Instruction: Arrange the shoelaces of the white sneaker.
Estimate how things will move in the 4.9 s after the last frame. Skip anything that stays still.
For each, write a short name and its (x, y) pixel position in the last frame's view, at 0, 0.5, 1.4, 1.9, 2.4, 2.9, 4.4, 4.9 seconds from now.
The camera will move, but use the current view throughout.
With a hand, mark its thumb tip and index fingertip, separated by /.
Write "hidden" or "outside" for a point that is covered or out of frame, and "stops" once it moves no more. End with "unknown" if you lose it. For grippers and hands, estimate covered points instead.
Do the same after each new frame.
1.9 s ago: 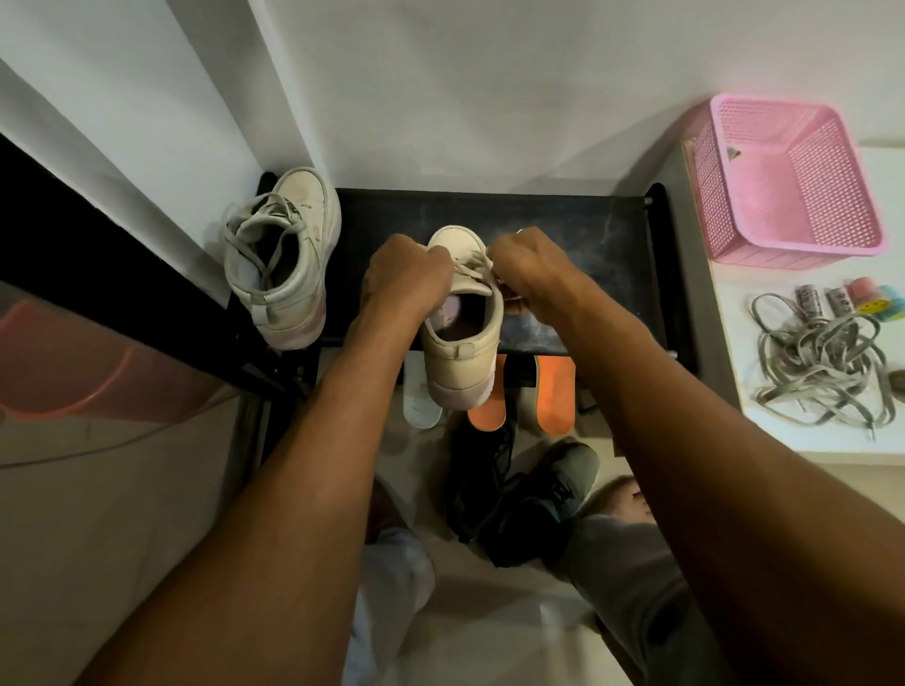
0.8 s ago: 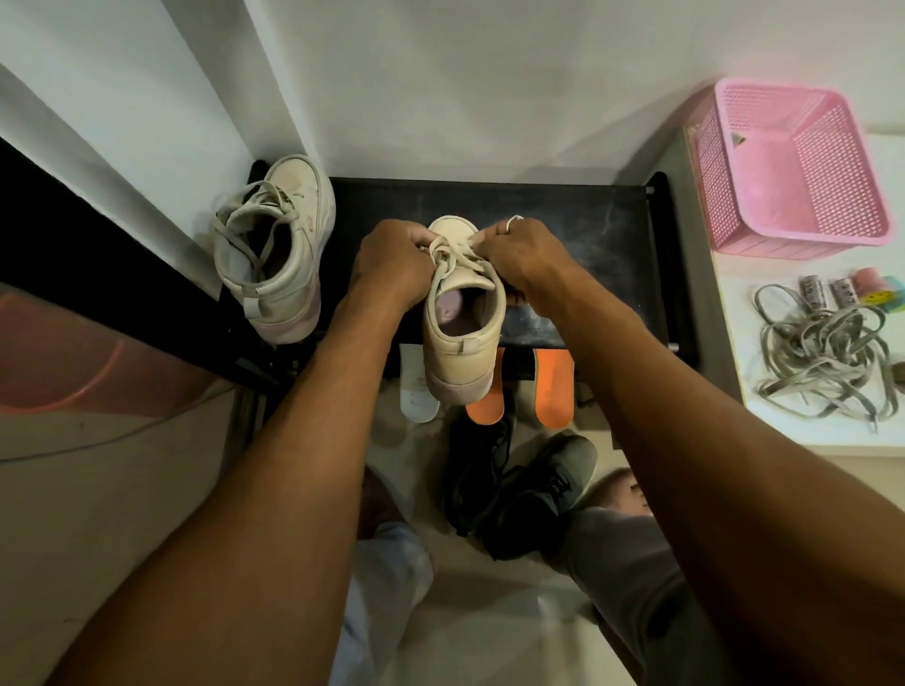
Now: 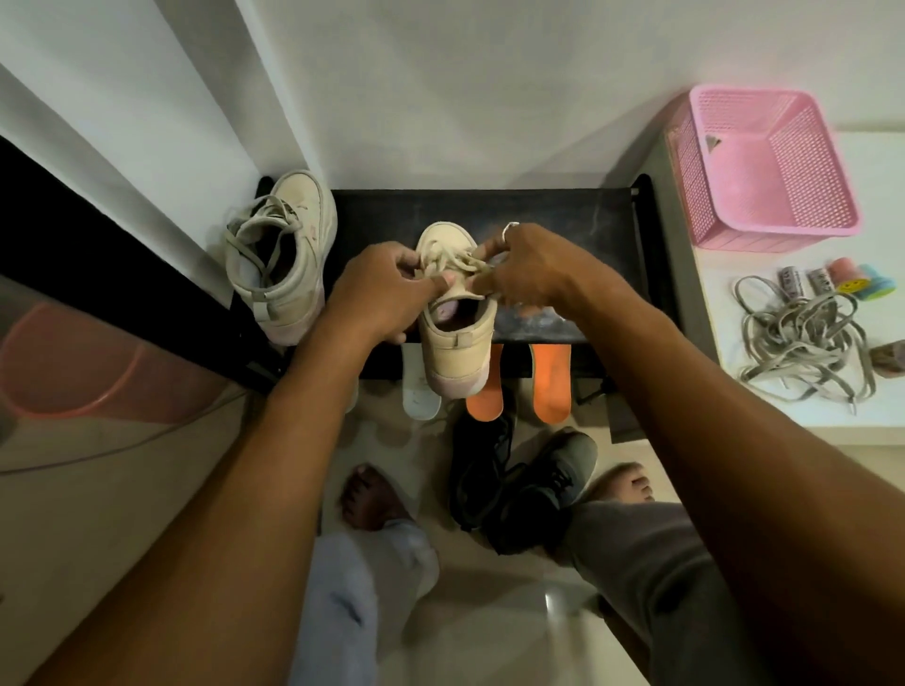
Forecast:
left hand: (452, 269)/(428, 261) (408, 281)/(387, 268) (430, 263)/(433, 244) (426, 247)/(415, 249) (430, 232)/(421, 243) (434, 234)/(422, 255) (462, 256)/(462, 262) (465, 250)/(458, 249)
right hand: (472, 282)/(475, 270) (500, 277)/(483, 281) (456, 228)/(479, 227) (447, 276)/(456, 248) (465, 236)/(475, 236) (485, 233)/(511, 258) (473, 254)/(467, 267) (469, 248)/(466, 265)

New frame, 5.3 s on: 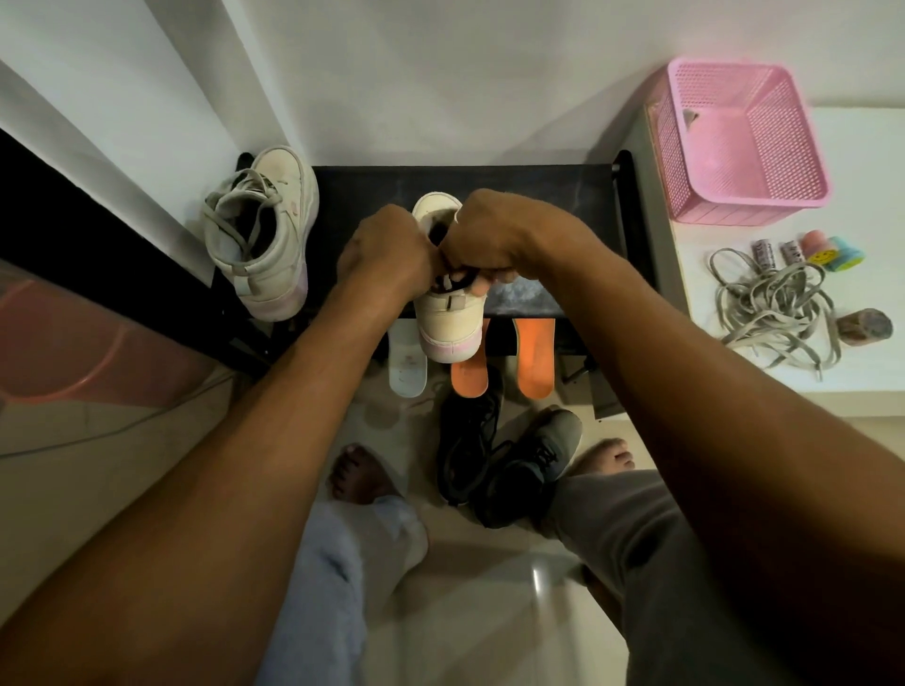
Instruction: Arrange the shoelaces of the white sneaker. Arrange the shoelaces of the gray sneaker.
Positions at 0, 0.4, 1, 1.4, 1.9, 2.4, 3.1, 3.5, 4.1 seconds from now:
white sneaker: (450, 280) (449, 276) (447, 276) (448, 275) (377, 248) (354, 243) (360, 241) (365, 239) (367, 234)
left hand: (440, 231)/(416, 244) (425, 247)/(404, 258) (433, 235)/(409, 254) (432, 241)/(405, 251) (348, 214)/(337, 208) (316, 207)/(324, 197) (334, 211)/(317, 184) (343, 212)/(327, 185) (417, 289)/(428, 290)
right hand: (452, 248)/(460, 271) (461, 229)/(479, 248) (460, 245)/(491, 233) (458, 231)/(487, 217) (377, 228)/(419, 204) (368, 221)/(379, 195) (380, 227)/(386, 198) (385, 223)/(391, 198) (454, 293)/(457, 305)

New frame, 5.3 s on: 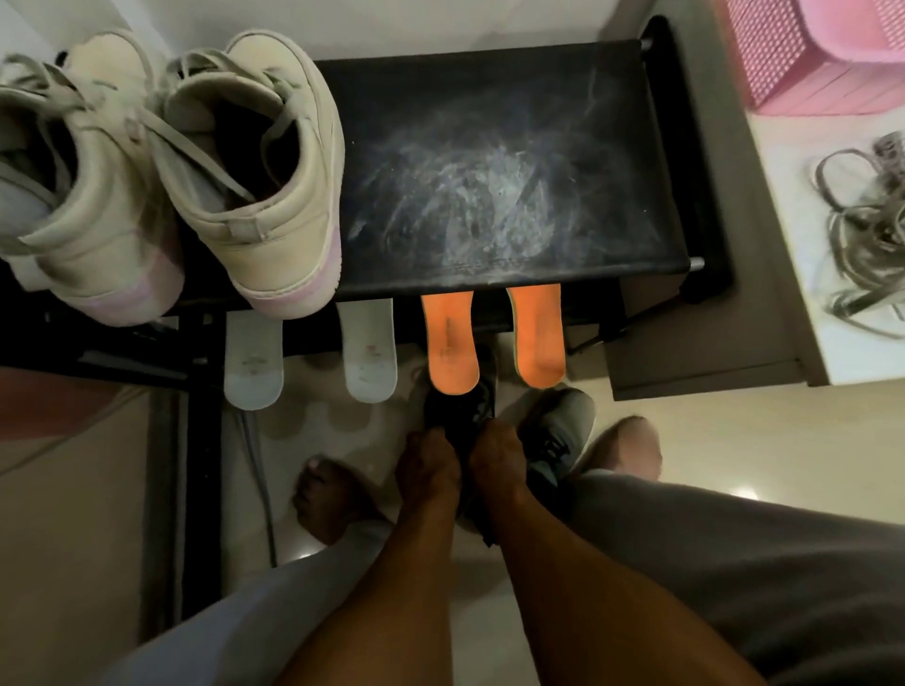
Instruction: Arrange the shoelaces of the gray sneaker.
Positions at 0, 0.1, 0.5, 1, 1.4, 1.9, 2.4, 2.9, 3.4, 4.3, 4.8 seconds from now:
gray sneaker: (462, 438) (462, 438) (456, 477) (460, 637) outside (500, 247) (498, 241) (503, 245) (500, 244) (493, 238) (492, 242)
left hand: (440, 427)/(439, 442) (437, 431)/(435, 441) (431, 440)/(424, 450) (432, 549)/(410, 547) (358, 620)/(261, 639) (439, 184)/(428, 219) (459, 157)/(460, 113) (463, 152)/(470, 146) (470, 141)/(473, 150) (446, 134)/(465, 120) (466, 137)/(477, 150)
right hand: (481, 437)/(483, 436) (480, 438)/(483, 437) (460, 441)/(475, 448) (478, 537)/(489, 545) (599, 632)/outside (549, 167)/(604, 217) (504, 154)/(532, 167) (495, 145)/(482, 145) (508, 142)/(478, 161) (539, 128)/(512, 145) (504, 156)/(492, 165)

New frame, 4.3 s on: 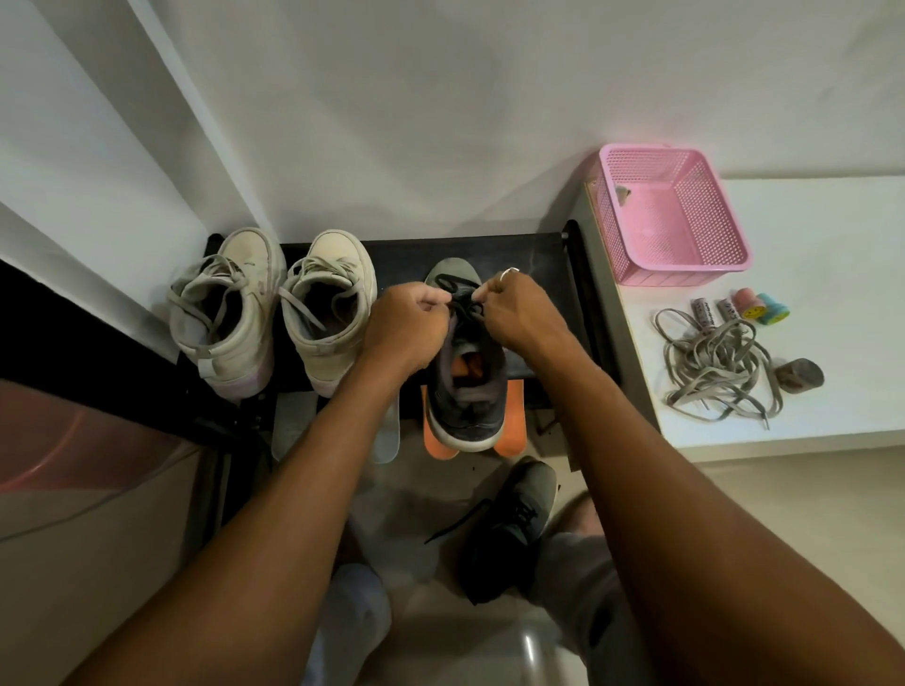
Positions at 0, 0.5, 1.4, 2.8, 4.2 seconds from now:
gray sneaker: (464, 355) (464, 356) (470, 353) (472, 351) (455, 335)
left hand: (438, 304)/(449, 294) (450, 302)/(457, 306) (440, 299)/(457, 292) (441, 291)/(453, 291) (415, 316)/(410, 316)
right hand: (490, 297)/(476, 304) (472, 309)/(464, 316) (474, 306)/(465, 299) (476, 294)/(465, 292) (488, 318)/(491, 305)

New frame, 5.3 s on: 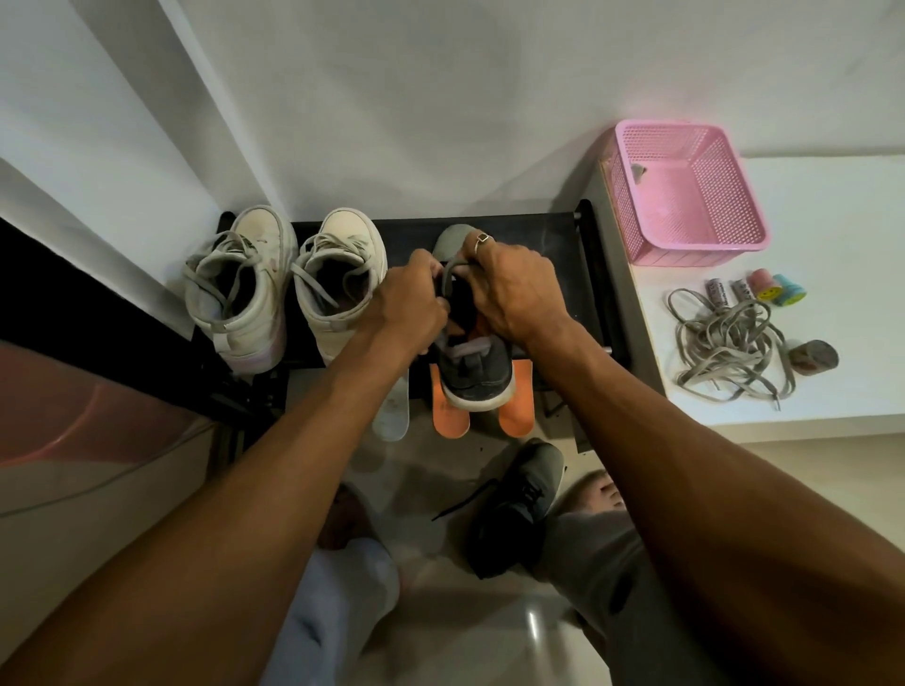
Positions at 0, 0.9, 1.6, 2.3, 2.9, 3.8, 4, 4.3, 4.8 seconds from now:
left hand: (443, 294)/(438, 275) (453, 250)/(434, 260) (444, 246)/(429, 283) (451, 258)/(429, 268) (453, 254)/(438, 279) (473, 294)/(468, 310) (480, 272)/(477, 283) (482, 264)/(476, 263) (470, 240)/(470, 256)
right hand: (459, 259)/(473, 258) (478, 266)/(493, 259) (467, 294)/(484, 278) (477, 253)/(496, 258) (474, 254)/(493, 259) (476, 267)/(492, 286) (492, 260)/(504, 279) (478, 258)/(487, 259) (473, 228)/(487, 256)

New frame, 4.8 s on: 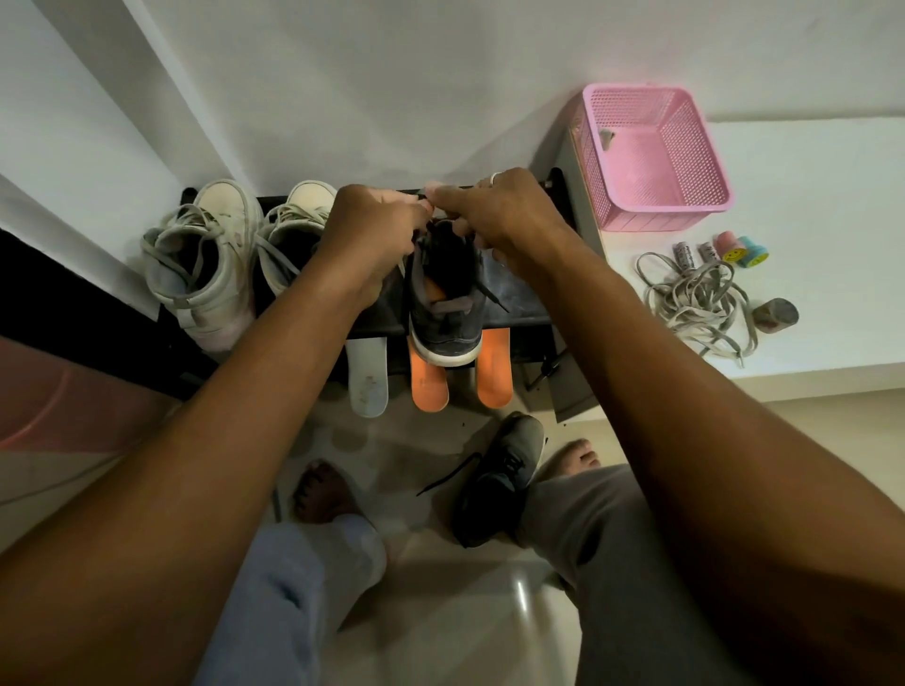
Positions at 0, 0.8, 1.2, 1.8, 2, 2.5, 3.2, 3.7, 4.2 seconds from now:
left hand: (434, 202)/(434, 218) (425, 171)/(430, 206) (423, 164)/(430, 197) (437, 197)/(439, 210) (456, 241)/(446, 265) (468, 285)/(434, 293) (412, 233)/(400, 269) (425, 241)/(405, 270) (436, 253)/(404, 278)
right hand: (436, 189)/(452, 219) (427, 167)/(433, 207) (434, 157)/(435, 197) (445, 223)/(456, 240) (467, 231)/(472, 242) (459, 269)/(462, 285) (470, 229)/(495, 246) (468, 254)/(481, 264) (454, 261)/(484, 250)

